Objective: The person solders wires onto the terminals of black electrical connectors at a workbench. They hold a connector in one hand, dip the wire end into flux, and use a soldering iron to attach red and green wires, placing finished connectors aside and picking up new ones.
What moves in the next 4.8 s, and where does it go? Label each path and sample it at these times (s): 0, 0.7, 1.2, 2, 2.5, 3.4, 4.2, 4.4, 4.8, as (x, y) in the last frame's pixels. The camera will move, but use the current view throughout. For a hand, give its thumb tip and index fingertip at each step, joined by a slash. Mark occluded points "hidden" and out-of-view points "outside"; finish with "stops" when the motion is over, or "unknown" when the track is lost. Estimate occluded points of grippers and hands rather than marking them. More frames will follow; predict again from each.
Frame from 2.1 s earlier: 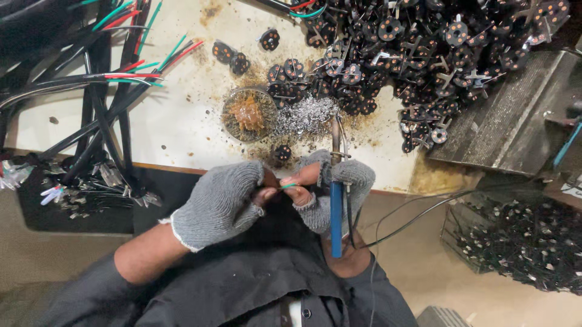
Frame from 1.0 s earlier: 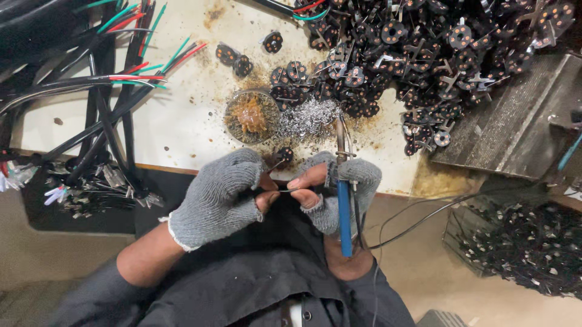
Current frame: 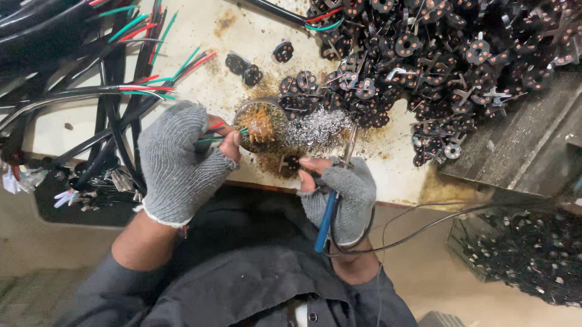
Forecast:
blue-handled soldering iron: (334, 193) (337, 213) (320, 223) (312, 224) (317, 226) (316, 222) (332, 198) (337, 190) (324, 190)
black cable with red and green wires: (211, 135) (265, 181) (271, 178) stops
round black connector: (290, 163) (280, 171) stops
left hand: (239, 139)/(220, 134) (270, 188)/(255, 183) (273, 185)/(254, 185) (274, 188)/(257, 182) stops
right hand: (301, 172)/(313, 170) (308, 226)/(312, 195) (296, 232)/(303, 201) (294, 219)/(293, 207) (296, 219)/(300, 204) (294, 222)/(301, 204) (313, 196)/(317, 174) (310, 174)/(325, 164) (289, 180)/(306, 171)

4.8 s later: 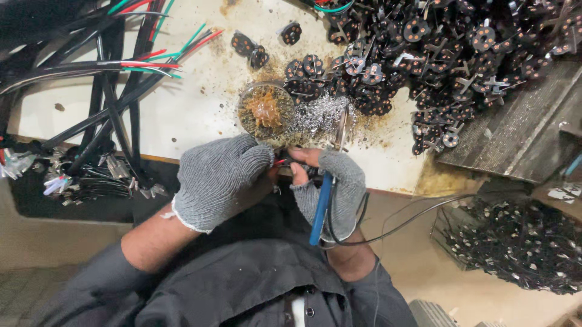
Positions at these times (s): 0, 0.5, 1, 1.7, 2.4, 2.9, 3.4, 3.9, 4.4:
blue-handled soldering iron: (328, 177) (339, 182) (341, 181) (338, 195) (345, 184) (342, 185) (337, 203) (313, 182) (312, 180)
black cable with red and green wires: (276, 163) (276, 165) (280, 180) (277, 189) (214, 116) (219, 117) (269, 214) (272, 167) (273, 166)
round black connector: (285, 156) (282, 156) (290, 166) (277, 147) (205, 59) (207, 61) (295, 186) (280, 159) (279, 158)
left hand: (275, 171)/(261, 167) (274, 172)/(261, 168) (275, 188)/(268, 175) (275, 199)/(270, 187) (240, 122)/(222, 120) (243, 121)/(225, 120) (286, 231)/(273, 222) (266, 179)/(259, 165) (268, 173)/(261, 165)
right hand: (293, 167)/(310, 157) (287, 182)/(330, 163) (293, 183)/(332, 163) (291, 202)/(323, 183) (301, 165)/(325, 161) (301, 168)/(336, 169) (285, 195)/(301, 172) (279, 172)/(288, 161) (276, 173)/(291, 163)

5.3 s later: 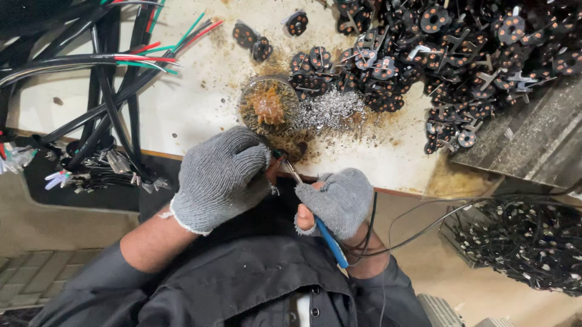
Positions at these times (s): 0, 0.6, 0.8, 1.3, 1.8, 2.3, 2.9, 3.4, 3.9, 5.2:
blue-handled soldering iron: (316, 215) (313, 215) (320, 214) (313, 214) (318, 215) (319, 214) (338, 198) (339, 180) (324, 174) (344, 168)
left hand: (272, 173)/(263, 165) (273, 173)/(264, 164) (271, 176)/(266, 163) (273, 171)/(265, 164) (273, 170)/(264, 165) (275, 170)/(266, 164) (273, 174)/(267, 163) (272, 176)/(264, 166) (260, 184)/(264, 165) unknown
right hand: (294, 211)/(302, 188) (292, 205)/(297, 192) (302, 207)/(307, 191) (296, 207)/(295, 193) (296, 209)/(300, 195) (297, 210)/(303, 195) (320, 189)/(327, 172) (301, 171)/(324, 155) (290, 164)/(299, 156) (310, 155)/(338, 144)

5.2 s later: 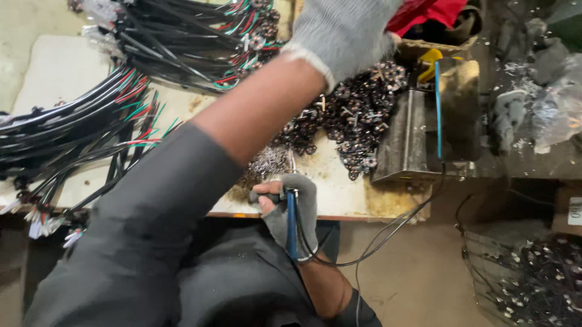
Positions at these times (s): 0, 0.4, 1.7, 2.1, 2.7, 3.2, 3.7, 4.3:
blue-handled soldering iron: (291, 202) (289, 201) (292, 204) (108, 44) (304, 203) (308, 140) (288, 207) (290, 200)
red cloth: hidden (419, 49) (345, 312) (253, 198) (410, 51) (410, 51) (410, 51) hidden
right hand: (265, 198)/(279, 182) (262, 200)/(266, 188) (262, 202)/(263, 194) (261, 201)/(266, 192) (274, 197)/(289, 187) (287, 129)/(297, 121) (258, 211)/(274, 196) (255, 213)/(283, 188)

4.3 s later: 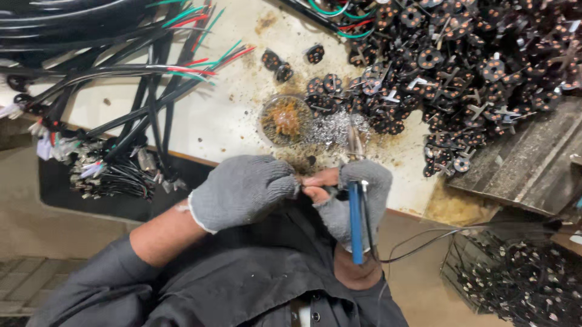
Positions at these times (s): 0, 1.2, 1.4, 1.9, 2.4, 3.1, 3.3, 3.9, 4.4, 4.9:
blue-handled soldering iron: (354, 189) (368, 215) (344, 211) (348, 206) (356, 205) (360, 210) (362, 209) (354, 218) (349, 194) (336, 195)
black cable with red and green wires: hidden (288, 202) (284, 206) (290, 195) (289, 200) (288, 190) (281, 197) (279, 195) (236, 134) (246, 133)
left hand: (283, 202)/(295, 188) (264, 207)/(274, 203) (282, 230)/(291, 201) (274, 208)/(278, 194) (274, 224)/(284, 218) (291, 208)/(286, 197) (292, 209)/(294, 175) (294, 202)/(285, 193) (260, 136)/(248, 133) (270, 133)/(249, 133)
right hand: (307, 189)/(350, 172) (318, 204)/(327, 188) (307, 203)/(308, 195) (301, 199)/(307, 192) (305, 199)/(315, 196) (312, 202)/(318, 195) (313, 207)/(319, 199) (313, 198)/(316, 193) (308, 174)/(330, 178) (303, 177)/(320, 173)

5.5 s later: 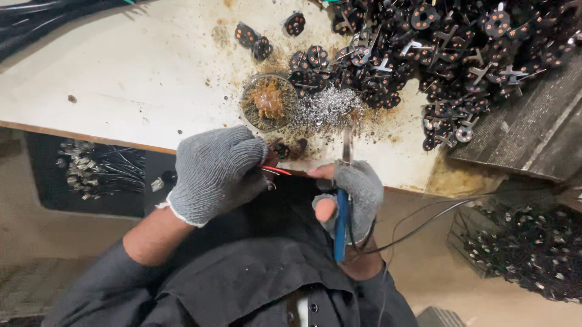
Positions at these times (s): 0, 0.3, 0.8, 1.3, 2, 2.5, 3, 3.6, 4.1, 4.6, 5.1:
blue-handled soldering iron: (343, 193) (328, 201) (323, 211) (317, 210) (322, 210) (315, 210) (316, 210) (319, 208) (327, 203) (340, 175) (330, 169)
left hand: (266, 175)/(261, 160) (264, 178)/(263, 158) (267, 177)/(263, 159) (270, 175)/(264, 157) (273, 171)/(263, 157) (270, 175)/(263, 157) (273, 175)/(263, 156) (270, 174)/(263, 156) (270, 175)/(261, 157) (271, 171)/(261, 157) (270, 171)/(272, 150)
right hand: (307, 205)/(317, 174) (298, 208)/(314, 175) (296, 210)/(305, 188) (294, 204)/(296, 191) (301, 205)/(305, 191) (295, 204)/(299, 191) (295, 206)/(300, 194) (295, 203)/(300, 188) (306, 195)/(316, 180) (313, 163)/(331, 149) (296, 162)/(326, 151)

